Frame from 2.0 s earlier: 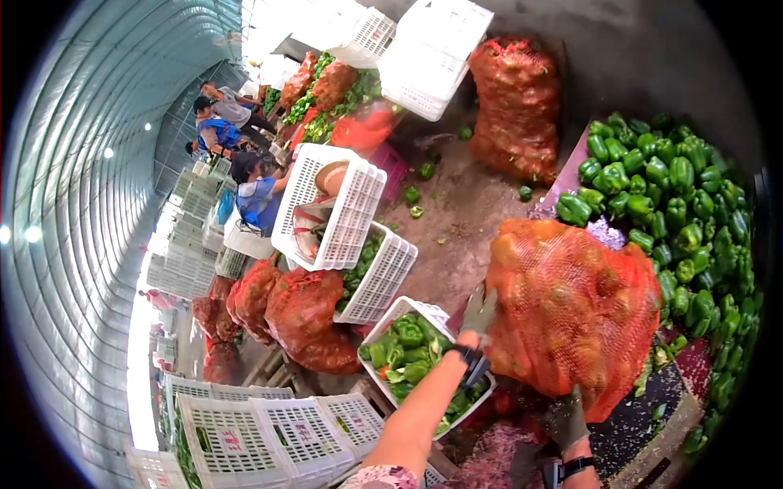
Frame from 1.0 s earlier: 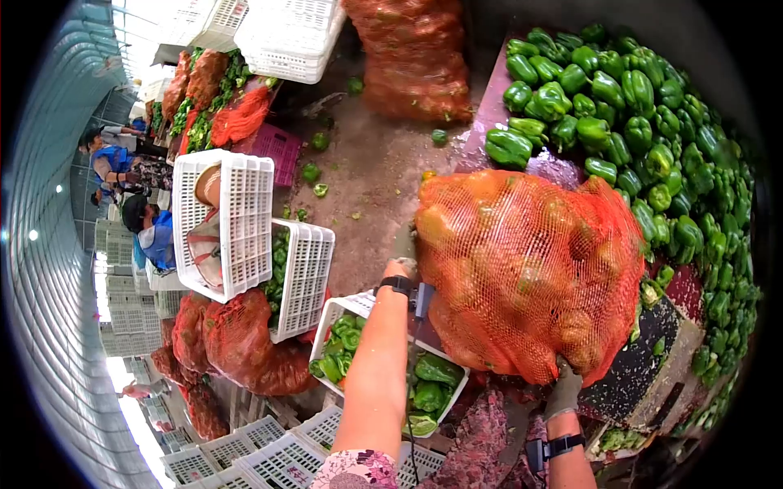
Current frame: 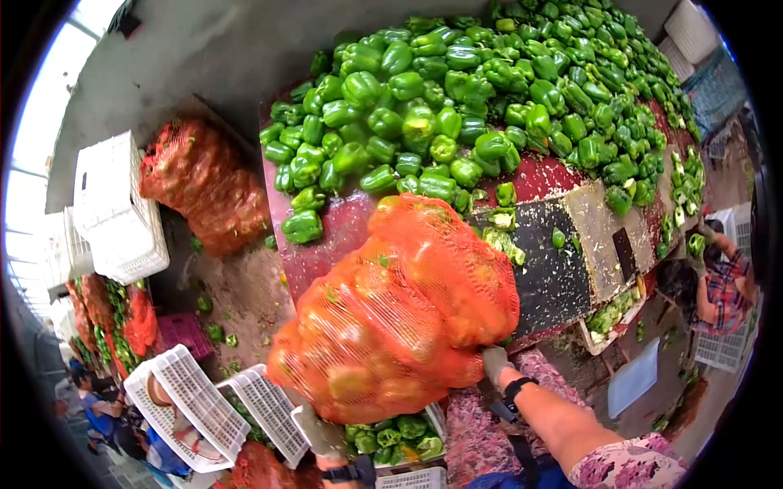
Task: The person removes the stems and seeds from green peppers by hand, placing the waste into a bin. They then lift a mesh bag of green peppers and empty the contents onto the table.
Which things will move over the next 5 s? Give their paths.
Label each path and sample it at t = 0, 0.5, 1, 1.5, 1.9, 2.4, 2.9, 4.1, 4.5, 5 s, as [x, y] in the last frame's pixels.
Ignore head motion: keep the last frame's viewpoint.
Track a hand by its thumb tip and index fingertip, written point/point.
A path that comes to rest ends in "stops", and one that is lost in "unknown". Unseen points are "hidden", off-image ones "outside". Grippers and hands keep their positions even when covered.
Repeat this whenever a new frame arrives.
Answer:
orange mesh bag: [398, 312] [453, 313] [472, 309] [466, 307] [460, 313] [473, 307] [611, 287] [562, 264] [522, 270] [482, 284]
left hand: [311, 399]/[316, 386] [430, 432]/[421, 414] [440, 416]/[447, 414] [453, 413]/[451, 413] [453, 430]/[449, 426] [462, 428]/[457, 414] [602, 398]/[589, 380] [595, 324]/[587, 316] [494, 339]/[497, 346] [428, 379]/[431, 375]
right hand: [482, 359]/[483, 356] [522, 339]/[513, 341] [546, 335]/[533, 346] [476, 382]/[464, 395] [463, 407]/[452, 433] [458, 421]/[443, 429] [611, 401]/[604, 434] [546, 371]/[550, 359] [542, 357]/[538, 372] [534, 381]/[530, 374]

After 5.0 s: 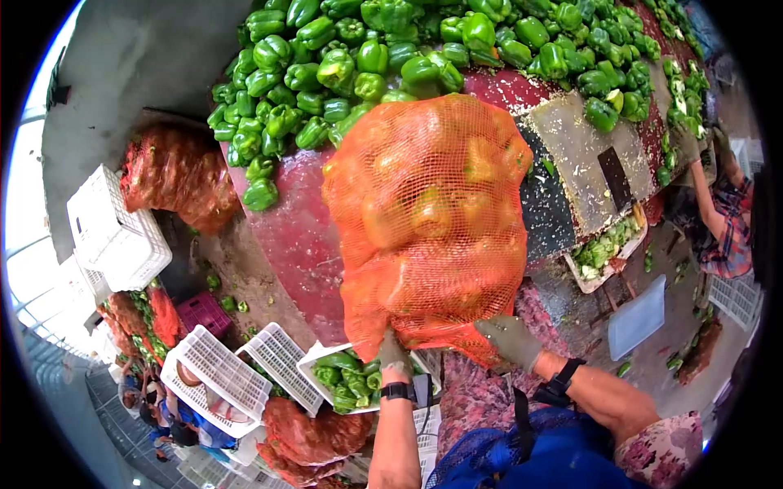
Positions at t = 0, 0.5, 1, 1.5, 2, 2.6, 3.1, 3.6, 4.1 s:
orange mesh bag: [428, 226] [436, 219] hidden hidden hidden hidden [639, 16] [510, 135] [495, 147]
left hand: [387, 328]/[394, 322] [374, 352]/[383, 339] unknown
right hand: [481, 339]/[480, 329] [496, 346]/[492, 337] unknown

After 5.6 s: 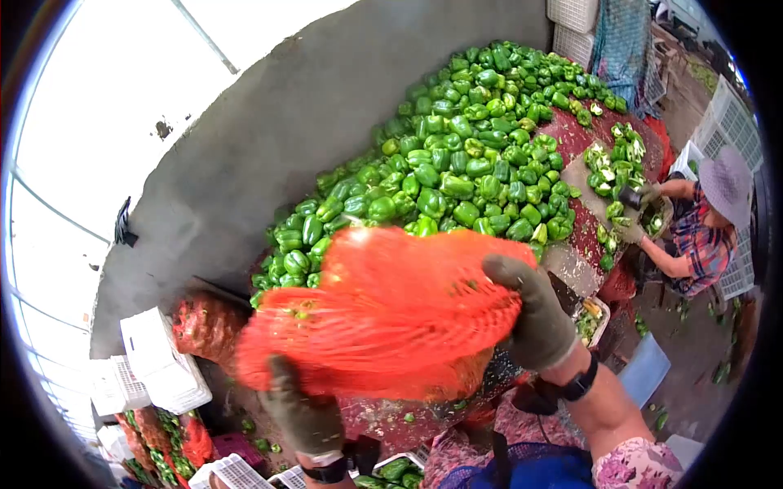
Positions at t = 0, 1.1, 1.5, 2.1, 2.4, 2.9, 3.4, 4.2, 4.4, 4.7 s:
orange mesh bag: [391, 315] [421, 346] [390, 327] [387, 353] [331, 350] [331, 396] [270, 423] [325, 476] outside [515, 454]
left hand: [281, 368]/[279, 342] [399, 412]/[412, 398] [336, 371]/[347, 350] [323, 410]/[311, 400] [261, 410]/[238, 401] [257, 424]/[248, 414] [224, 452]/[210, 440] [398, 482]/[389, 471] [457, 487]/[447, 478] [536, 477]/[528, 467]
right hand: [484, 289]/[468, 272] [468, 359]/[457, 373] [464, 311]/[456, 322] [392, 349]/[403, 370] [318, 348]/[328, 368] [335, 401]/[333, 396] [254, 437]/[254, 429] outside [440, 482]/[434, 471] [523, 466]/[511, 458]

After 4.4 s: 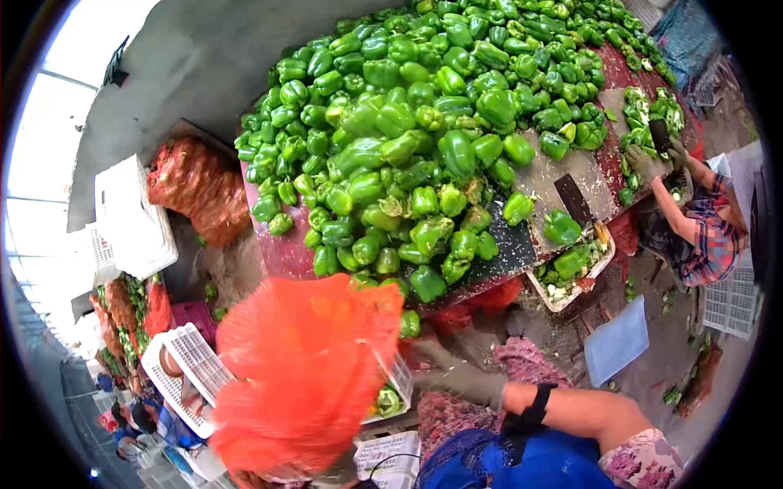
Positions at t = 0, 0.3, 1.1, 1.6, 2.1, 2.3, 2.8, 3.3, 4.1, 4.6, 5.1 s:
orange mesh bag: [303, 373] [498, 369] [512, 303] [485, 311] [507, 306] [484, 321] [468, 317] [484, 308] [484, 308] hidden hidden
small green pepper: [409, 324] [409, 324] [409, 324] [409, 324] hidden hidden hidden hidden [502, 336] [532, 254] [521, 228]
left hand: [424, 396]/[413, 379] [514, 409]/[507, 392] [460, 377]/[456, 375] [473, 328]/[469, 322] [499, 320]/[498, 309] [500, 321]/[496, 314] [481, 334]/[480, 329] [486, 332]/[484, 328] [504, 345]/[501, 331] [535, 262]/[523, 246] [529, 247]/[504, 237]
right hand: [411, 382]/[404, 363] [514, 386]/[500, 370] [513, 307]/[516, 301] [489, 289]/[489, 282] [502, 296]/[501, 288] [500, 311]/[496, 306] [470, 309]/[468, 300] [551, 289]/[553, 273] [567, 253]/[580, 234] [570, 260]/[582, 251] [578, 264]/[582, 261]

